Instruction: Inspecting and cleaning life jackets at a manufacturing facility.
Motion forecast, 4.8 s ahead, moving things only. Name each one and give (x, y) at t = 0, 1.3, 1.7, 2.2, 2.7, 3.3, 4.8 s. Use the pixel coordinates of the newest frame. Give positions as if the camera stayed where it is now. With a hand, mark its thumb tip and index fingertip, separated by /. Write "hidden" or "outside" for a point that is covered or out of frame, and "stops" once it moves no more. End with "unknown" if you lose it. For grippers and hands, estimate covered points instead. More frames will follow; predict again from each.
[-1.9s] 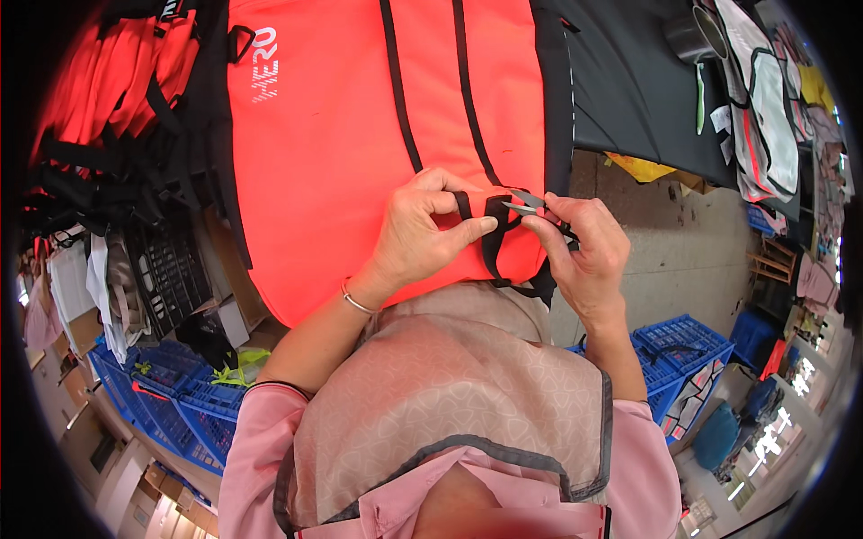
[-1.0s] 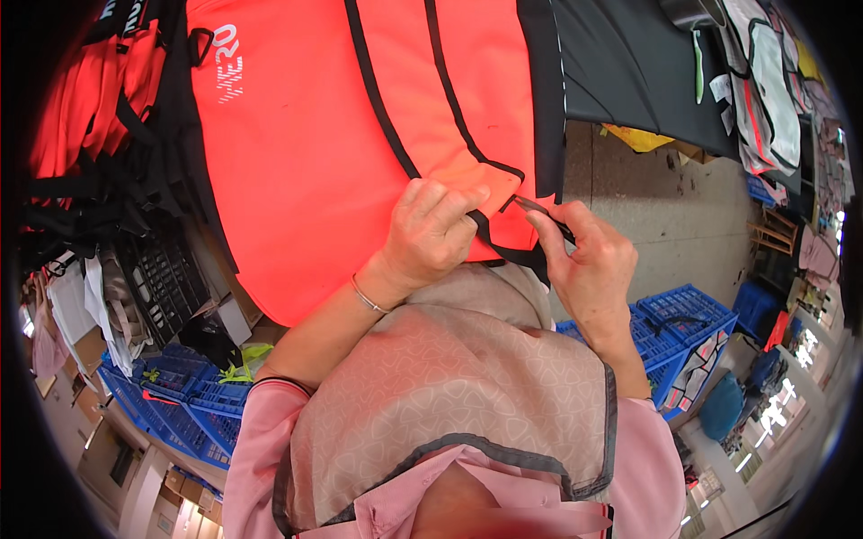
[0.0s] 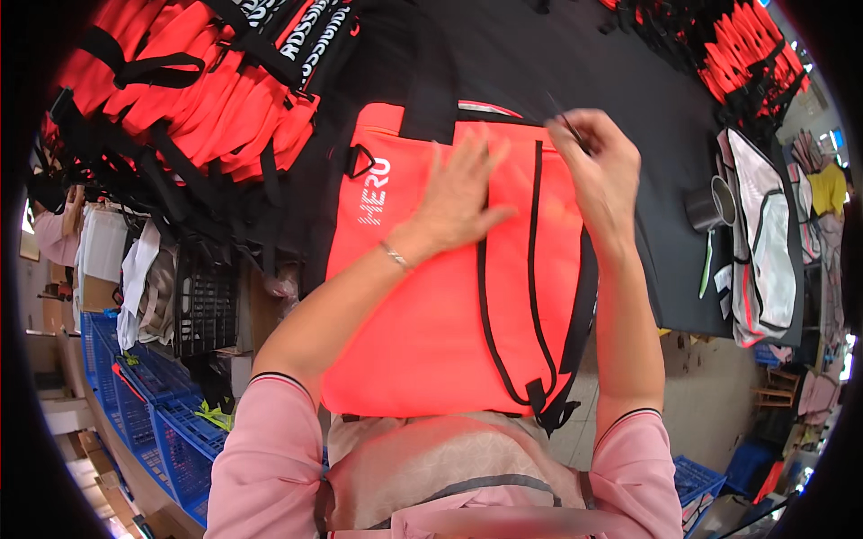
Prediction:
neon orange backpack with black trim: (452, 263) (456, 277) (459, 276) (464, 274) (463, 274) (467, 276) (470, 270)
black thread snips with orange cord: (569, 127) (519, 120) (513, 126) (484, 162) (486, 159) (489, 153) (490, 151)
left hand: (508, 207)/(505, 156) (438, 153)/(428, 128) (455, 157)/(424, 160) (450, 130)/(442, 164) (450, 131)/(441, 163) (453, 126)/(447, 159) (460, 130)/(454, 160)
right hand: (555, 129)/(562, 129) (503, 117)/(506, 121) (496, 124)/(502, 129) (478, 169)/(495, 158) (480, 167)/(495, 157) (483, 158)/(489, 132) (490, 158)/(502, 144)

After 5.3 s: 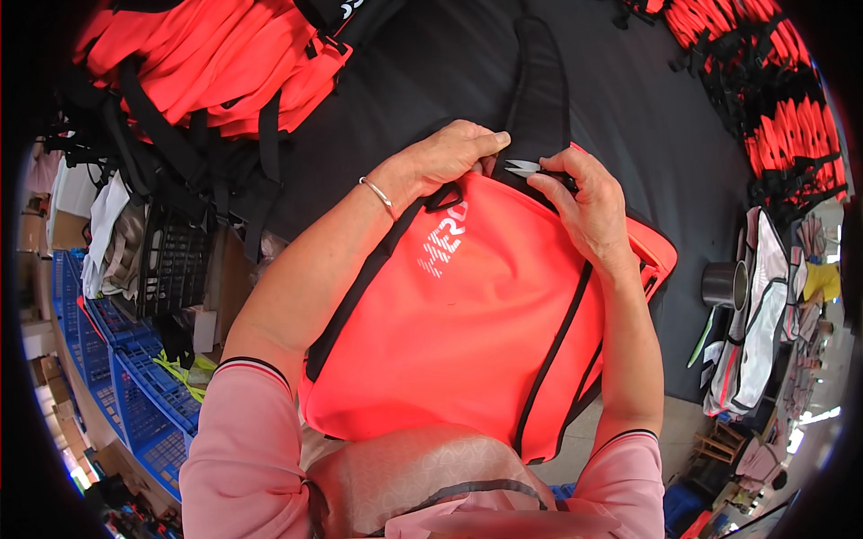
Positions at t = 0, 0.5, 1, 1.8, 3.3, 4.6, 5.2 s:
neon orange backpack with black trim: (483, 299) (481, 299) (486, 300) (498, 350) (503, 297) (466, 347) (484, 325)
black thread snips with orange cord: (539, 171) (541, 172) (593, 90) (638, 276) (542, 355) (500, 365) (504, 353)
left hand: (513, 137)/(494, 165) (512, 138)/(494, 167) (519, 190)/(501, 184) (579, 191)/(576, 181) (511, 358)/(521, 340) (435, 428)/(439, 408) (447, 420)/(465, 411)
right hand: (536, 178)/(553, 170) (538, 175)/(550, 171) (580, 88)/(580, 99) (593, 268)/(604, 251) (535, 359)/(541, 351) (477, 370)/(498, 354) (478, 359)/(496, 337)

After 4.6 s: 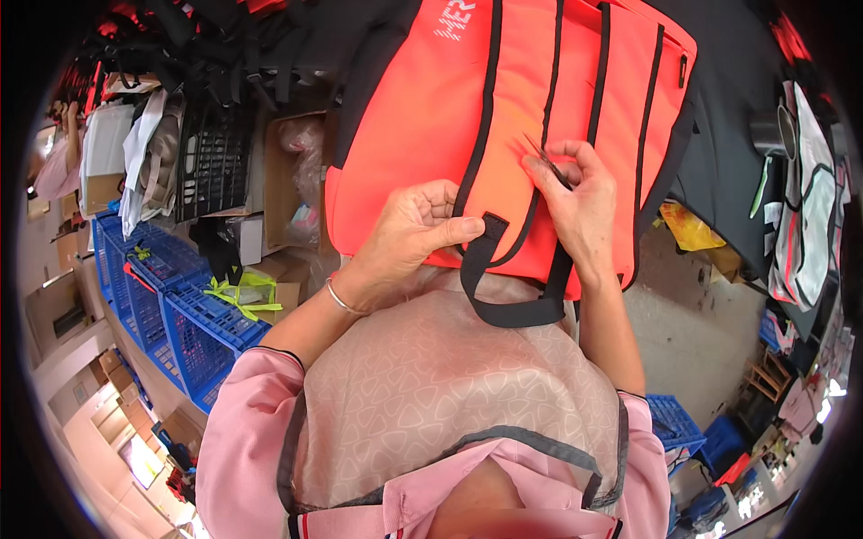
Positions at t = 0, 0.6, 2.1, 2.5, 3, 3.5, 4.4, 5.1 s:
neon orange backpack with black trim: (506, 121) (522, 102) (526, 107) (523, 107) (528, 103) (527, 104) stops
black thread snips with orange cord: (550, 164) (551, 144) (565, 241) (558, 240) (577, 244) (570, 225) (565, 217) (560, 215)
left hand: (481, 222)/(486, 207) (496, 218)/(514, 198) (491, 218)/(494, 218) (496, 215)/(505, 215) (509, 229)/(517, 210) (513, 227)/(520, 204) (506, 229)/(509, 212) (500, 224)/(512, 205)
right hand: (525, 168)/(546, 155) (524, 149)/(540, 129) (555, 248)/(577, 234) (551, 250)/(570, 235) (571, 230)/(568, 217) (561, 230)/(577, 222) (556, 222)/(562, 219) (553, 220)/(558, 216)

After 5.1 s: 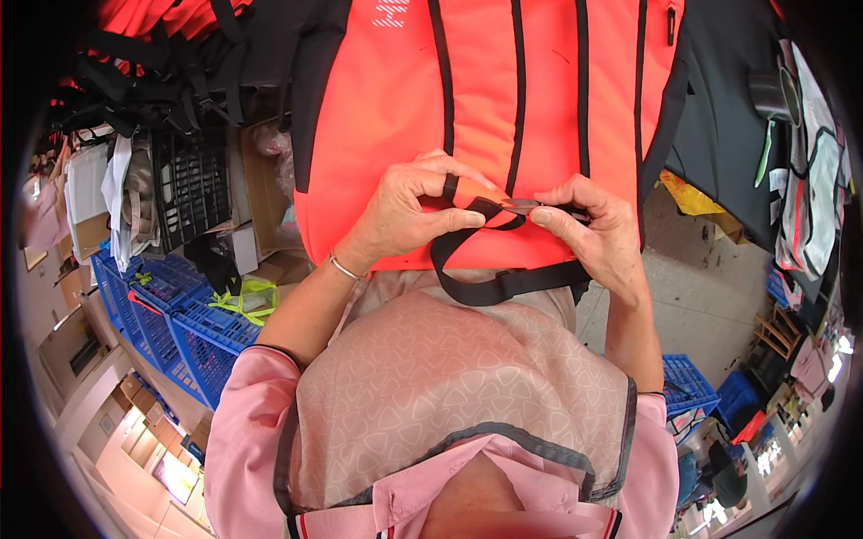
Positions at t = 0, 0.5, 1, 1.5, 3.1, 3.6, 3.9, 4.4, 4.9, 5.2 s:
black thread snips with orange cord: (542, 208) (528, 206) (536, 201) (540, 200) (632, 109) (576, 194) (553, 183) (567, 184) (558, 201) (549, 198)
left hand: (477, 224)/(487, 202) (468, 230)/(480, 210) (468, 231)/(482, 210) (464, 228)/(481, 208) (487, 166)/(471, 183) (497, 180)/(498, 180) (498, 182)/(497, 186) (496, 182)/(496, 187) (482, 189)/(498, 189) (482, 191)/(477, 210)
right hand: (533, 214)/(540, 208) (516, 216)/(524, 205) (524, 213)/(536, 190) (525, 217)/(539, 201) (624, 123)/(624, 116) (572, 205)/(582, 184) (542, 192)/(566, 182) (549, 191)/(571, 184) (548, 212)/(570, 198) (539, 211)/(562, 202)

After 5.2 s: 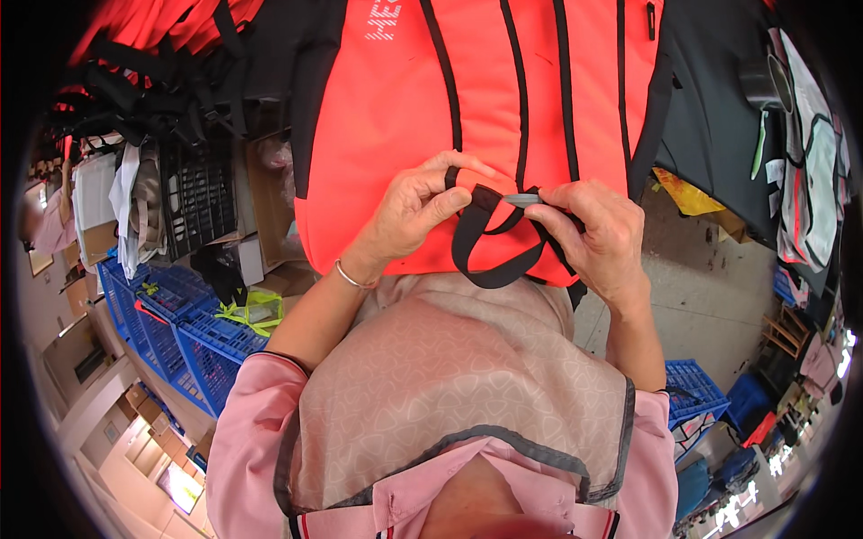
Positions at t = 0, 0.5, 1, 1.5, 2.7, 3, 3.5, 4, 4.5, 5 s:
neon orange backpack with black trim: (479, 101) (481, 105) (483, 101) (478, 94) (515, 70) (497, 99) stops
black thread snips with orange cord: (542, 201) (541, 203) (542, 206) (575, 199) outside (705, 41) stops
green and white toothbrush: (759, 146) (759, 146) (759, 146) (759, 146) (759, 146) (759, 146) (766, 147) (794, 110) (799, 111) (803, 119)
left hand: (472, 194)/(470, 214) (469, 196)/(476, 208) (470, 195)/(465, 213) (492, 168)/(485, 167) outside (428, 51)/outside (415, 49)/outside (418, 50)/outside (418, 47)/outside (421, 41)/outside
right hand: (529, 211)/(551, 201) (526, 214)/(546, 204) (532, 213)/(550, 204) (525, 192)/(577, 120) outside (684, 48)/(698, 41) (758, 168)/(759, 166) (791, 118)/(792, 119) (799, 123)/(797, 122) (795, 133)/(793, 134)

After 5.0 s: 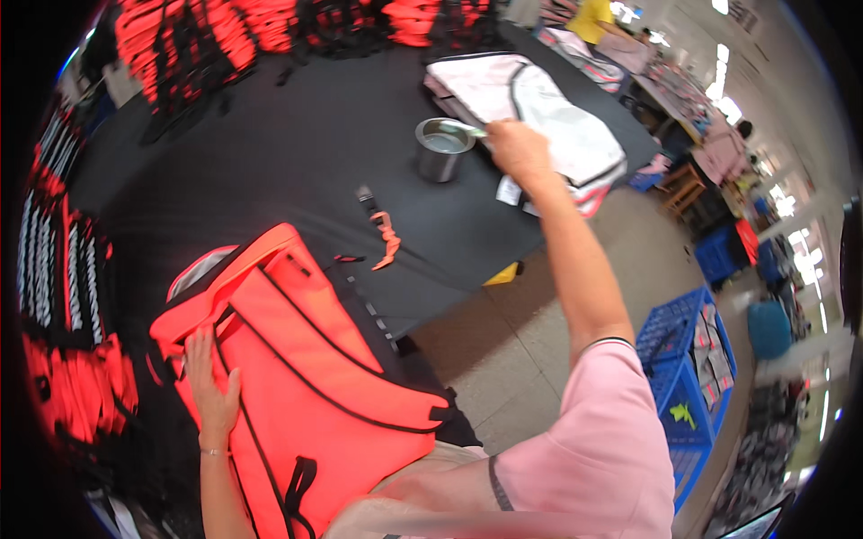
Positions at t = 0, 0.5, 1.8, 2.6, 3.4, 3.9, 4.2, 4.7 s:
neon orange backpack with black trim: (297, 384) (290, 389) (289, 382) (283, 381) stops
green and white toothbrush: (479, 133) (474, 159) (278, 282) (243, 309) (199, 335) (215, 334) (222, 324) (237, 315)
left hand: (235, 374)/(208, 333) (223, 368)/(199, 337) (338, 359)/(303, 318) (328, 364)/(306, 331) (261, 397)/(227, 365) stops
right hand: (491, 145)/(493, 146) (484, 172)/(493, 169) (321, 251)/(322, 246) (282, 285)/(279, 278) (244, 310)/(238, 311) (258, 303)/(253, 303) (266, 293)/(262, 291) (282, 288)/(279, 284)

